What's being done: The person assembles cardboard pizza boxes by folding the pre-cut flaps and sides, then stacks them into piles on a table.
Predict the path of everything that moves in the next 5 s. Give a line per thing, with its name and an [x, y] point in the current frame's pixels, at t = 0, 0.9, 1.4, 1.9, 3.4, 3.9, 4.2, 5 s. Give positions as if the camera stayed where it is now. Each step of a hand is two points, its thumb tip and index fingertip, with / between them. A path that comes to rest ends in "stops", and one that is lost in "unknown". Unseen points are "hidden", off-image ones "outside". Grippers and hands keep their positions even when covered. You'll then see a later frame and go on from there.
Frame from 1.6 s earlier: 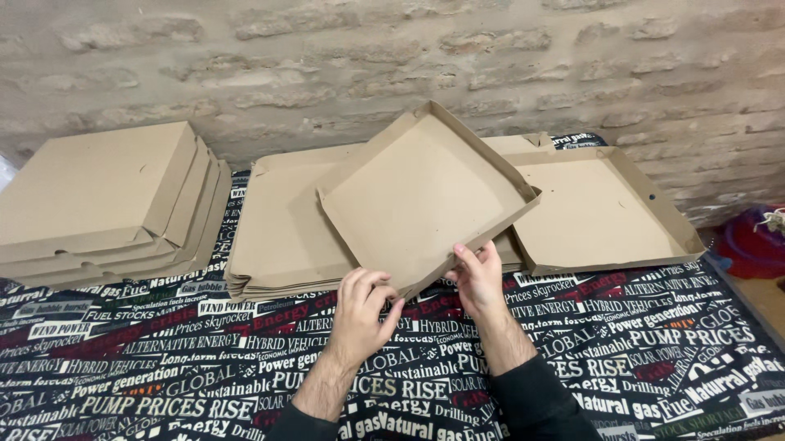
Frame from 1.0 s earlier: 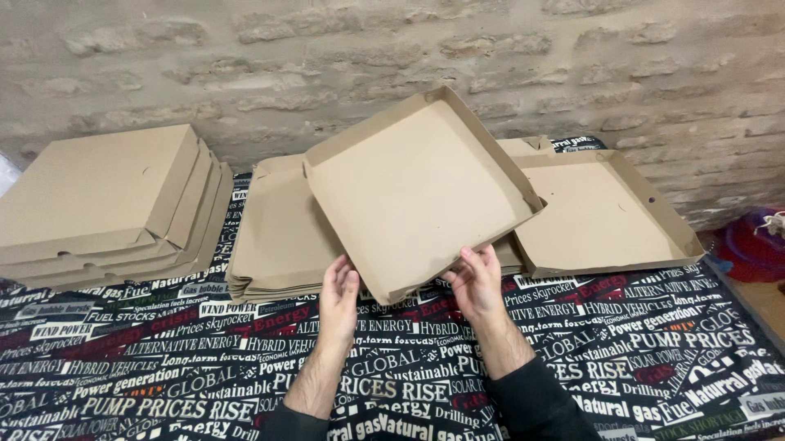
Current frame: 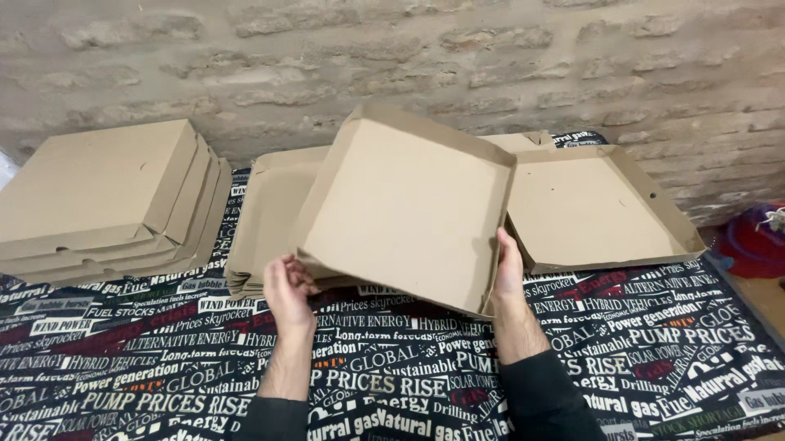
brown cardboard pizza box base: [408, 211] [422, 204] [416, 199] [404, 246] [423, 199] [406, 208] [392, 229] [323, 201]
left hand: [277, 260]/[292, 261] [401, 303]/[399, 300] [354, 270]/[341, 255] [304, 264]/[303, 260] [398, 303]/[390, 303] [329, 260]/[326, 254] [336, 262]/[328, 256] [365, 267]/[383, 279]
right hand: [498, 229]/[487, 228] [466, 245]/[469, 237] [446, 255]/[459, 232] [491, 227]/[475, 230] [467, 243]/[472, 232] [480, 244]/[478, 222] [484, 234]/[479, 229] [403, 188]/[412, 176]

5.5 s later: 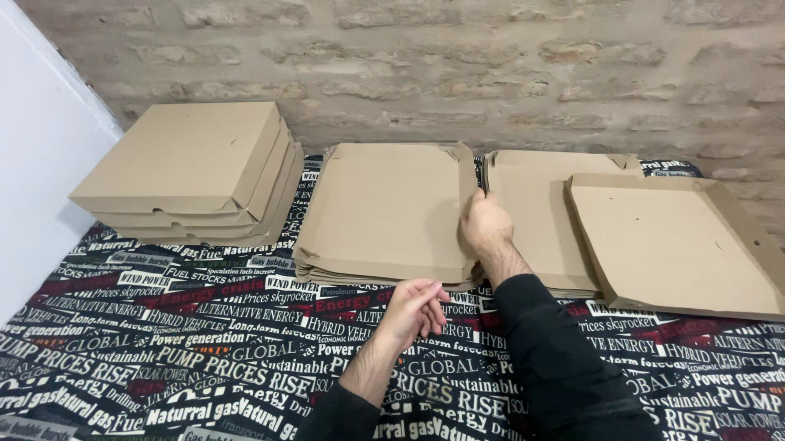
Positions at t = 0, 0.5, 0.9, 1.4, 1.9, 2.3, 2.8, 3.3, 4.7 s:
brown cardboard pizza box lid with holes: [681, 245] [681, 245] [681, 245] [676, 246] [555, 232] [504, 252] [480, 210] [510, 220] [482, 212]
left hand: [440, 282]/[446, 297] [417, 278]/[415, 296] [415, 279]/[413, 296] [420, 280]/[416, 298] [433, 285]/[445, 270] [433, 280]/[419, 268] [406, 273]/[405, 256] [452, 305]/[438, 293] [375, 265]/[371, 255]
right hand: [462, 217]/[478, 194] [425, 285]/[427, 247] [451, 324]/[448, 298] [645, 310]/[640, 301] [538, 329]/[521, 315] [506, 329]/[473, 322] [514, 265]/[508, 266] [530, 264]/[527, 259] [626, 281]/[559, 238]

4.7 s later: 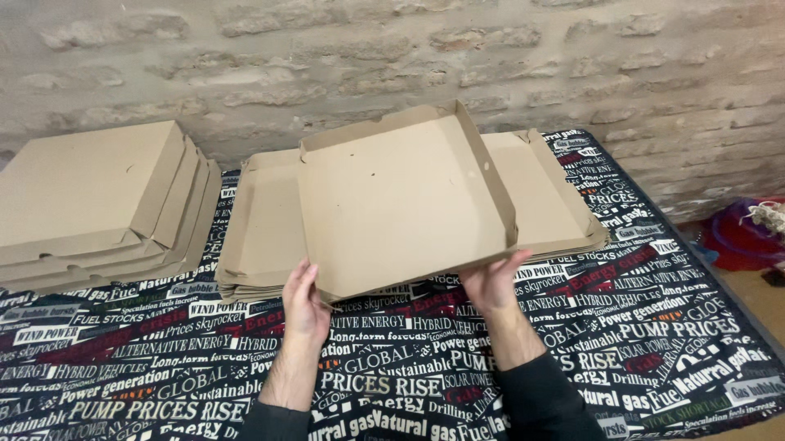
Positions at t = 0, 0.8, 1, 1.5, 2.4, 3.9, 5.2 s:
brown cardboard pizza box lid with holes: [402, 202] [413, 213] [414, 212] [423, 212] [396, 225] [421, 208] [399, 208]
left hand: [311, 270]/[307, 262] [306, 270]/[289, 257] [388, 308]/[369, 282] [406, 312]/[402, 307] [322, 266]/[320, 256] [410, 310]/[404, 299] [324, 268]/[324, 259]
right hand: [532, 245]/[477, 215] [490, 231]/[490, 226] [461, 245]/[471, 239] [452, 245]/[465, 236] [541, 225]/[473, 218] [466, 243]/[463, 241] [559, 229]/[484, 205]

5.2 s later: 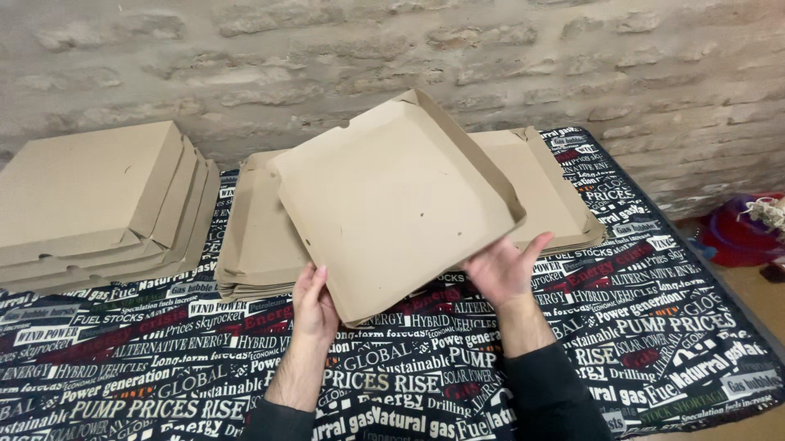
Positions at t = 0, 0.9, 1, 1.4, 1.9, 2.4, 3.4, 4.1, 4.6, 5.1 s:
brown cardboard pizza box lid with holes: [395, 206] [427, 207] [425, 208] [427, 205] [509, 175] [497, 196] stops
brown cardboard pizza box lid with notch: [81, 187] [81, 187] [81, 187] [81, 187] [81, 187] [81, 187] [81, 187] [81, 187] [75, 187] [69, 199]
left hand: [321, 267]/[321, 258] [379, 294]/[365, 292] [406, 312]/[390, 302] [407, 310]/[402, 304] [400, 304]/[396, 294] [399, 304]/[397, 295] [400, 306]/[398, 300] [280, 248]/[275, 245] [119, 214]/[131, 239] [115, 243]/[116, 253]
right hand: [553, 226]/[480, 202] [479, 239]/[482, 241] [468, 240]/[475, 240] [464, 239]/[475, 237] [532, 235]/[528, 224] [516, 252]/[507, 259] [430, 266]/[429, 261] [434, 258]/[439, 253] [440, 259]/[448, 255] [438, 259]/[447, 255]

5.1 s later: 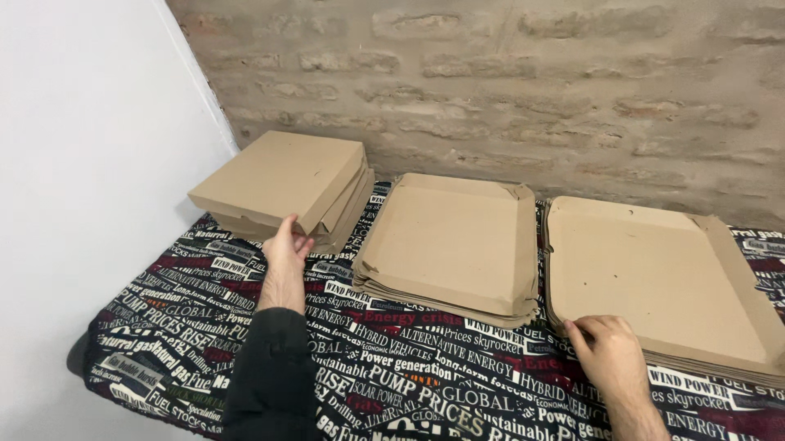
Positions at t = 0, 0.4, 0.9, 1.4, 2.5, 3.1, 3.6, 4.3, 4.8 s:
brown cardboard pizza box lid with notch: [280, 176] [315, 192] [478, 255] [512, 266] [587, 223] [759, 257] [770, 324] stops
brown cardboard pizza box base: hidden hidden hidden hidden [509, 352] [517, 296] [503, 265] [554, 260] [554, 260]
left hand: [296, 218]/[293, 225] [347, 244]/[335, 252] [527, 355]/[494, 333] [421, 292]/[411, 281] [428, 320]/[422, 274] [429, 318]/[420, 304] [413, 298]/[411, 288] [469, 332]/[451, 299] [471, 331]/[467, 324]
right hand: [564, 328]/[574, 328] [549, 325]/[557, 317] [549, 325]/[561, 308] [598, 322]/[604, 306] [729, 323]/outside [718, 320]/[704, 287] [684, 307]/[661, 306] [576, 322]/[588, 312] [572, 318]/[580, 308]

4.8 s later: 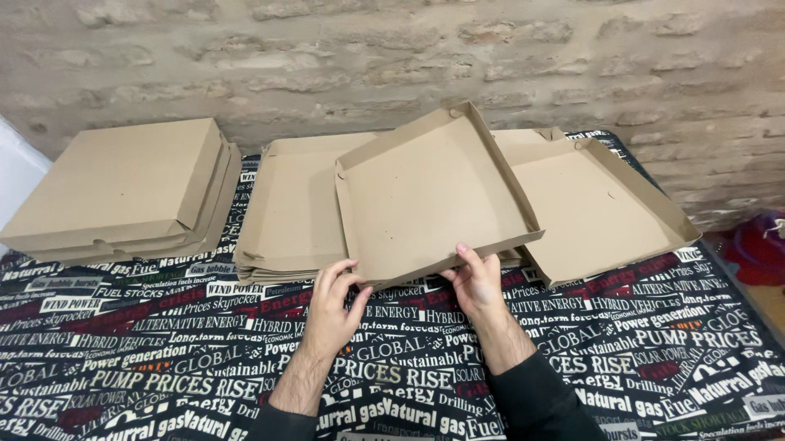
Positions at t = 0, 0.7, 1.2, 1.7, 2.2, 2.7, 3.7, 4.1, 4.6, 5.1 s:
brown cardboard pizza box base: [432, 198] [429, 199] [414, 258] [389, 208] [419, 203] [420, 203] [418, 251] [397, 242] [378, 224] [418, 200]
left hand: [370, 288]/[365, 283] [342, 280]/[335, 279] [303, 273]/[309, 269] [330, 269]/[328, 256] [375, 296]/[354, 278] [392, 307]/[388, 301] [298, 257]/[334, 256] [307, 269]/[310, 265] [340, 278]/[343, 265] [396, 307]/[383, 299]
right hand: [459, 247]/[465, 235] [474, 249]/[477, 240] [524, 216]/[485, 218] [503, 246]/[461, 218] [451, 248]/[462, 233] [448, 248]/[459, 234] [525, 223]/[485, 219] [544, 227]/[479, 219] [446, 250]/[441, 237] [449, 247]/[457, 227]

